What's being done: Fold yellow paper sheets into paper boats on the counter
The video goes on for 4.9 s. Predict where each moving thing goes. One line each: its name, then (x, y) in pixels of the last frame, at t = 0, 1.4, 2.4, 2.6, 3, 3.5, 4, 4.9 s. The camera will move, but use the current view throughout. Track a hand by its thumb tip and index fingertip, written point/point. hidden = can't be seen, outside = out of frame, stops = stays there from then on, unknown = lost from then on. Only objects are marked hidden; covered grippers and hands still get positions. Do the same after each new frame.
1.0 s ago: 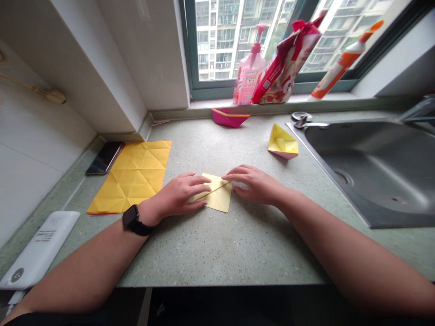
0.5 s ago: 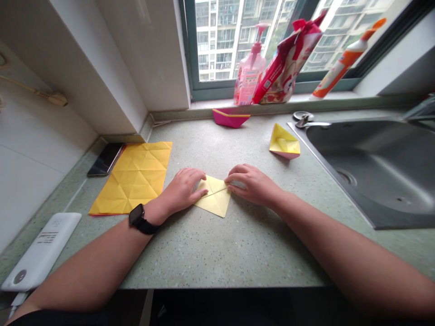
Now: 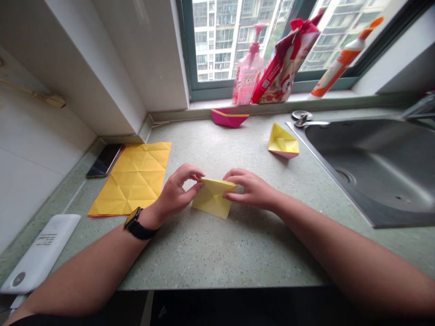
pale yellow folded origami paper: (214, 197) (221, 198) (216, 192) (216, 188) (214, 185) (215, 187) (217, 191) (220, 191)
left hand: (202, 183)/(203, 179) (210, 198)/(210, 198) (215, 215)/(218, 197) (212, 203)/(212, 200) (206, 198)/(212, 198) (207, 197)/(208, 199) (210, 193)/(207, 197) (210, 197)/(219, 198)
right hand: (222, 195)/(221, 193) (224, 197)/(214, 191) (233, 193)/(223, 190) (230, 196)/(224, 190) (224, 198)/(213, 194) (225, 194)/(223, 198) (224, 190)/(234, 196) (225, 187)/(226, 186)

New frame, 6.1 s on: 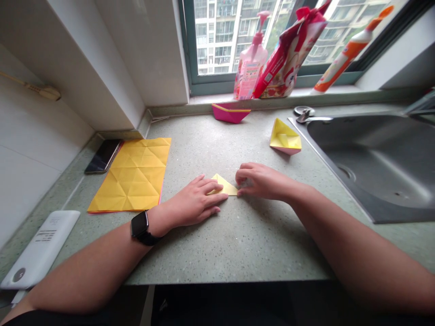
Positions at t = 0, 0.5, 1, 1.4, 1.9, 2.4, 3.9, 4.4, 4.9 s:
pale yellow folded origami paper: (222, 187) (222, 185) (217, 185) (215, 187) stops
left hand: (219, 211)/(228, 200) (218, 204)/(226, 200) (215, 202)/(219, 200) (209, 202)/(210, 203) (200, 202)/(196, 206) (197, 197)/(197, 194) (203, 228)/(217, 198) (204, 212)/(201, 211) (196, 195)/(199, 195)
right hand: (238, 192)/(240, 188) (230, 189)/(225, 186) (227, 193)/(221, 194) stops

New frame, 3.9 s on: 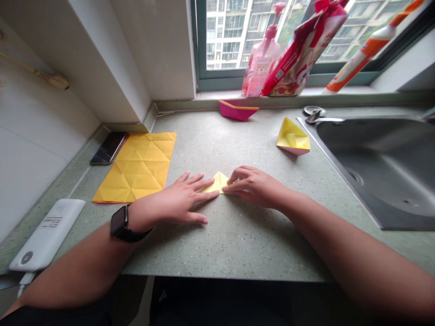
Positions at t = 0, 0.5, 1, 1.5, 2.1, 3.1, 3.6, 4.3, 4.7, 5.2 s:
pale yellow folded origami paper: (218, 183) (217, 184) (216, 184) (220, 184) (222, 178) (223, 190) (219, 177) (214, 178) (216, 182) (222, 192)
left hand: (205, 224)/(220, 195) (207, 208)/(203, 207) (200, 191)/(202, 191) (206, 190)/(208, 184) (209, 186)/(213, 176) (217, 190)/(217, 193) (208, 176)/(207, 177) (213, 189)/(213, 174) (216, 191)/(213, 172) (223, 202)/(223, 171)
right hand: (230, 191)/(223, 195) (230, 191)/(223, 195) (231, 191)/(224, 195) (230, 191)/(223, 174) (231, 184)/(230, 186) (229, 188)/(227, 192) (232, 178)/(231, 182) (227, 187)/(222, 183) (226, 211)/(217, 185) (222, 201)/(221, 186)

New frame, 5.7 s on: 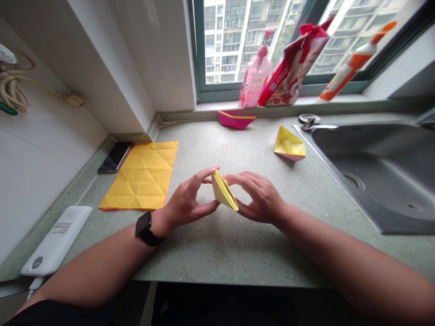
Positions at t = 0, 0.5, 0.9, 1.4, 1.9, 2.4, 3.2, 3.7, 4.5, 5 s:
pale yellow folded origami paper: (224, 191) (223, 187) (223, 185) (221, 188) (219, 197) (221, 201) (224, 209) (220, 197) (221, 194) (220, 192)
left hand: (219, 203)/(220, 171) (210, 196)/(222, 176) (211, 192)/(220, 177) (215, 192)/(214, 171) (218, 199)/(218, 196) (218, 199)/(220, 197) (220, 199)/(222, 200) (220, 197)/(221, 196) (220, 199)/(220, 200) (217, 197)/(218, 196)
right hand: (230, 197)/(223, 182) (236, 187)/(231, 181) (240, 185)/(232, 179) (230, 189)/(227, 182) (228, 196)/(224, 199) (227, 197)/(226, 198) (227, 197)/(226, 199) (229, 193)/(225, 196) (225, 199)/(221, 196) (229, 193)/(226, 193)

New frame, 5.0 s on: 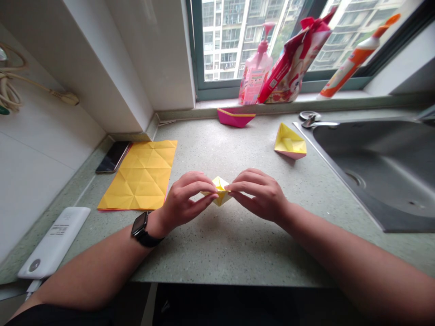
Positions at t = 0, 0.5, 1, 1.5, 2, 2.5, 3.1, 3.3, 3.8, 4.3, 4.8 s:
pale yellow folded origami paper: (220, 191) (219, 175) (216, 161) (219, 161) (213, 176) (223, 181) (228, 197) (227, 197) (226, 200) (224, 204) (223, 202)
left hand: (217, 196)/(217, 196) (200, 172)/(198, 171) (180, 153)/(178, 157) (183, 155)/(182, 159) (215, 195)/(210, 182) (206, 183)/(207, 182) (212, 191)/(213, 194) (214, 192)/(213, 196) (216, 195)/(214, 197) (217, 198)/(215, 204) (219, 198)/(215, 202)
right hand: (229, 192)/(226, 193) (244, 174)/(241, 177) (250, 163)/(251, 164) (256, 159)/(257, 161) (248, 174)/(246, 179) (236, 188)/(240, 178) (231, 190)/(230, 189) (232, 190)/(232, 193) (232, 194)/(231, 198) (230, 194)/(228, 197) (228, 190)/(226, 193)

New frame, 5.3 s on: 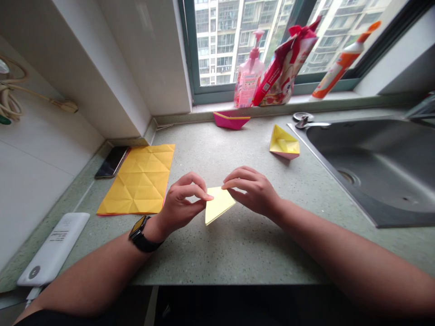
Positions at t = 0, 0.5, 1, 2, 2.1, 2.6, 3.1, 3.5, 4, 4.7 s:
pale yellow folded origami paper: (218, 204) (218, 196) (221, 184) (222, 179) (221, 180) (223, 185) (221, 186) (226, 174) (219, 181) (230, 185)
left hand: (217, 201)/(212, 203) (209, 193)/(207, 196) (203, 182)/(202, 184) (203, 182)/(201, 183) (206, 185)/(205, 183) (209, 194)/(214, 184) (210, 192)/(214, 179) (207, 190)/(212, 174) (209, 183)/(209, 189) (214, 191)/(216, 188)
right hand: (225, 188)/(222, 191) (223, 190)/(218, 180) (230, 185)/(226, 187) (233, 175)/(232, 178) (232, 176)/(231, 177) (230, 183)/(228, 186) (229, 183)/(229, 186) (234, 171)/(233, 175) (225, 185)/(225, 189) (227, 187)/(226, 191)

